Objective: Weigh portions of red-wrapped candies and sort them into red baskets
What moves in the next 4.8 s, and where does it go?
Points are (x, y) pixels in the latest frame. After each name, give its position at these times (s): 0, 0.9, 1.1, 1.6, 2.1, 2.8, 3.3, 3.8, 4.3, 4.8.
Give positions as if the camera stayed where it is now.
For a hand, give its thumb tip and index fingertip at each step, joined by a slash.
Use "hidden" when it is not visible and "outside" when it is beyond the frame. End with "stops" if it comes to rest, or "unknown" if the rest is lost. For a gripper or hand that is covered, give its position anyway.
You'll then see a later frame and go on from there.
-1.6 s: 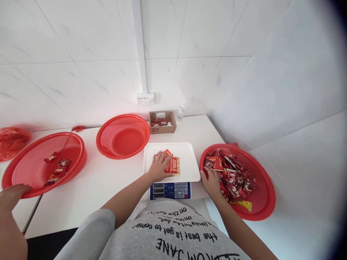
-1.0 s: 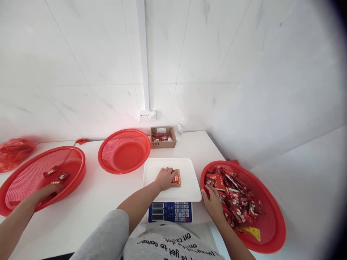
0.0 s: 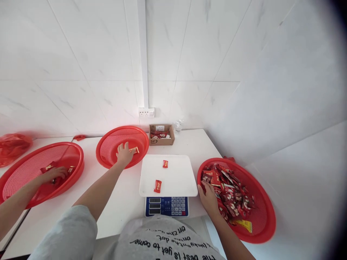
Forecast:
small red candy: (165, 164) (163, 169) (145, 158) (131, 161) stops
large red snack packet: hidden hidden hidden hidden (215, 193) (213, 187) (185, 183) (181, 180) (171, 183) (169, 188)
small orange-red candy: hidden hidden hidden hidden hidden hidden (167, 157) (167, 157) (167, 162) (172, 164)
dark red candy packet: hidden hidden hidden hidden hidden hidden (169, 173) (166, 172) (163, 171) (160, 170)
left hand: (136, 149)/(130, 143) (164, 170)/(163, 172) (147, 158)/(147, 160) (146, 164)/(146, 161) (158, 177)/(157, 174) (159, 183)/(158, 181) (161, 185)/(161, 178) (184, 186)/(183, 168) (173, 186)/(174, 169) (166, 188)/(172, 182)
right hand: (199, 186)/(200, 182) (199, 186)/(200, 182) (199, 186)/(200, 183) (204, 188)/(200, 186) (214, 187)/(213, 184) (216, 176)/(214, 175) (190, 172)/(188, 167) (211, 180)/(210, 173) (218, 185)/(219, 178) (204, 184)/(204, 175)

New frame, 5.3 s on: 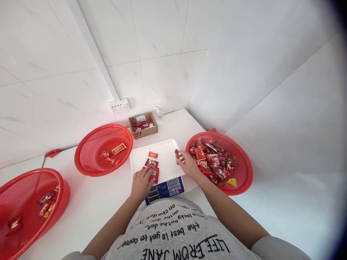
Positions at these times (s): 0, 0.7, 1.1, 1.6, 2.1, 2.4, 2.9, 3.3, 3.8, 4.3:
large red snack packet: (153, 174) (148, 170) (147, 171) (138, 170) (137, 171) (137, 171) (139, 173) (139, 163) (142, 163) (145, 161)
small orange-red candy: (153, 155) (153, 155) (153, 155) (153, 155) (153, 155) (153, 155) (153, 155) (153, 155) (162, 151) (162, 152)
red candy bar with white label: (180, 156) (174, 170) stops
red and white candy packet: hidden hidden hidden hidden hidden (197, 152) (167, 158) stops
left hand: (153, 178)/(153, 170) (163, 170)/(161, 158) (163, 172)/(165, 162) (155, 169)/(154, 158) (154, 168)/(153, 159) (154, 168)/(153, 158) (161, 170)/(156, 158) (162, 161)/(157, 150) (165, 161)/(158, 154) (168, 158)/(158, 152)
right hand: (178, 159)/(178, 151) (199, 167)/(197, 162) (199, 160)/(204, 150) (202, 166)/(198, 157) (191, 149)/(190, 149) (197, 150)/(197, 152) (186, 160)/(183, 153) (188, 174)/(186, 163) stops

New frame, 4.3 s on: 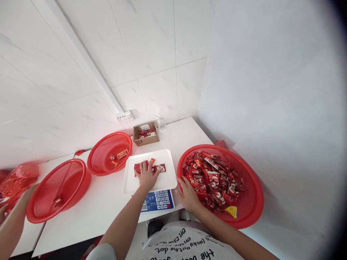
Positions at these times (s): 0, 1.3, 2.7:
left hand: (158, 168)/(151, 160) (161, 189)/(163, 178) (84, 184)/(78, 180)

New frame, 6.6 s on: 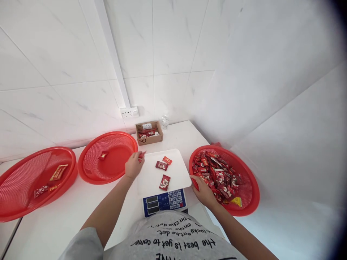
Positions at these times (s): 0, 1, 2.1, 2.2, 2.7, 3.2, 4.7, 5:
large red snack packet: (140, 155) (112, 156) stops
small orange-red candy: (167, 160) (167, 165) (101, 168) stops
dark red candy packet: (162, 165) (166, 169) (114, 169) (111, 169) stops
red and white candy packet: (165, 182) (167, 174) hidden hidden hidden hidden hidden hidden
red candy with gold lettering: hidden hidden hidden hidden hidden hidden (180, 171) (161, 174)
left hand: (142, 156)/(142, 152) (172, 169)/(170, 163) (134, 163)/(127, 157) (139, 166)/(131, 158) (147, 174)/(139, 164) (148, 178)/(142, 168) (149, 184)/(147, 173) (157, 188)/(155, 174)
right hand: (194, 186)/(190, 176) (194, 186)/(189, 176) (193, 179)/(194, 170) (196, 177)/(197, 169) (197, 176)/(202, 166) (195, 173)/(195, 165) (176, 175)/(176, 164) (182, 174)/(181, 164)

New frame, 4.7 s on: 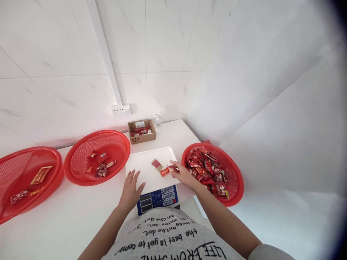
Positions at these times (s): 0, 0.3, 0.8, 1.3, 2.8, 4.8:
pink and gold candy: (157, 165) (157, 165) (154, 162) (147, 166) stops
red candy with gold lettering: (173, 168) (154, 172) (159, 173) (153, 177) (152, 183) hidden
small orange-red candy: (165, 171) (163, 171) (162, 172) (156, 176) stops
red square candy packet: hidden hidden hidden hidden (163, 165) (156, 165)
left hand: (142, 182)/(140, 172) (150, 186)/(148, 172) (163, 183)/(165, 171) (152, 182)/(157, 174) (151, 190)/(154, 183) (158, 173)/(158, 166)
right hand: (169, 172)/(169, 162) (175, 171)/(173, 161) (193, 179)/(194, 169) (195, 175)/(193, 173) (179, 173)/(179, 174) (190, 176)/(187, 173)

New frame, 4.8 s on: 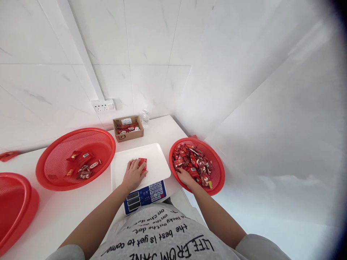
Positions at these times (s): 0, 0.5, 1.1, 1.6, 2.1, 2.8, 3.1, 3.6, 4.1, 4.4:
dark red and white candy packet: hidden hidden hidden hidden hidden hidden (181, 169) (150, 171) (149, 172) (153, 169)
left hand: (145, 171)/(145, 164) (128, 184)/(128, 177) (128, 181)/(130, 176) (127, 183)/(129, 178) (128, 187)/(130, 181) (128, 187)/(130, 181) (129, 187)/(131, 181) (130, 189)/(131, 181) (145, 176)/(139, 162) (155, 170)/(150, 159)
right hand: (177, 171)/(174, 169) (180, 175)/(180, 169) (183, 177)/(181, 175) (185, 170)/(184, 171) (183, 162)/(185, 164) (173, 169)/(172, 169) (179, 165)/(178, 163) (162, 165)/(161, 159) (171, 178)/(174, 167) (171, 177)/(175, 167)

